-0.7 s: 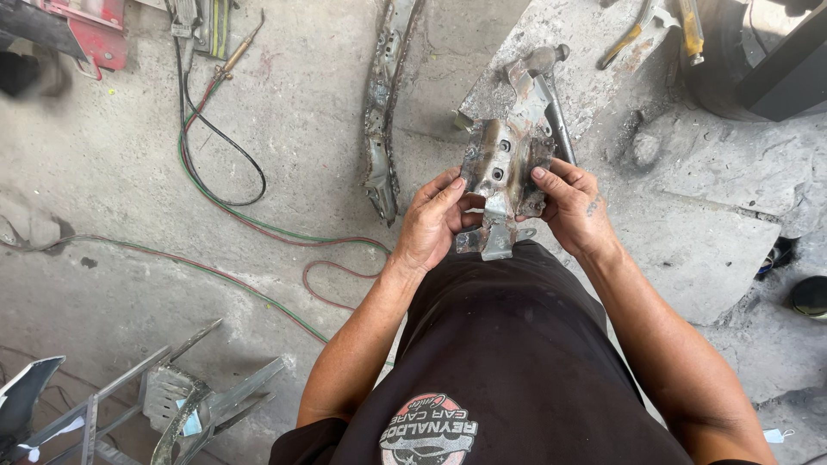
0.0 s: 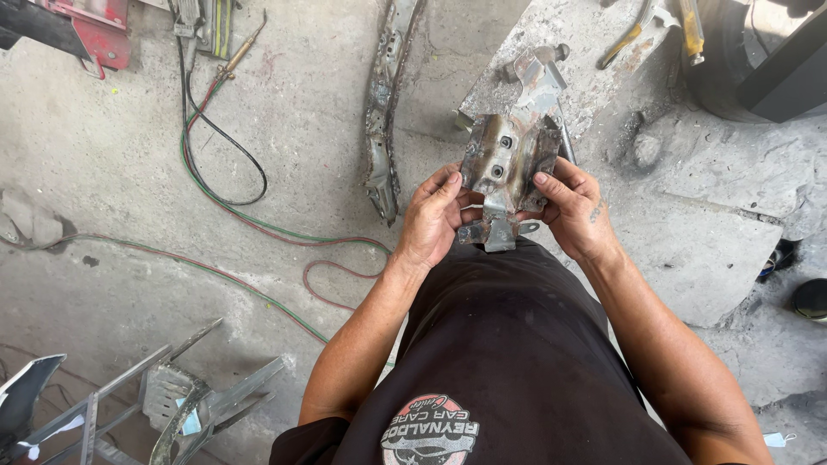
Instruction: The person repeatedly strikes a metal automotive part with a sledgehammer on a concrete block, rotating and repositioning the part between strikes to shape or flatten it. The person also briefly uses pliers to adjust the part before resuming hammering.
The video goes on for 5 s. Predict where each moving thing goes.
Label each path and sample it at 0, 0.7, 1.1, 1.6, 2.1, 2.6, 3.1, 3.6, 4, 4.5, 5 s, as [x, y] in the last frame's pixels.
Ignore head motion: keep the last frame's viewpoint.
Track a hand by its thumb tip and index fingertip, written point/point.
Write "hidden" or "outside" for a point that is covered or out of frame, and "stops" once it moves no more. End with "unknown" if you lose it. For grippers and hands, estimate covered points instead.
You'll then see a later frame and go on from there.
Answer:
rusty metal automotive bracket: [510, 160] [508, 162] [508, 170] [505, 185] [507, 178] [511, 177] [513, 172] stops
left hand: [454, 177]/[471, 170] [456, 182]/[475, 172] [459, 195]/[472, 184] [460, 194]/[476, 185] [460, 189]/[479, 177] [465, 193]/[484, 186] [466, 185]/[482, 180] [464, 176]/[485, 169] [462, 176]/[484, 170] [466, 171]/[484, 166] [470, 167]/[483, 160]
right hand: [539, 173]/[524, 161] [533, 177]/[519, 162] [531, 184]/[519, 162] [530, 197]/[516, 178] [536, 192]/[521, 176] [539, 183]/[523, 177] [545, 179]/[527, 172] [542, 173]/[524, 162] [542, 173]/[524, 163] [547, 176]/[529, 165] [549, 173]/[528, 166]

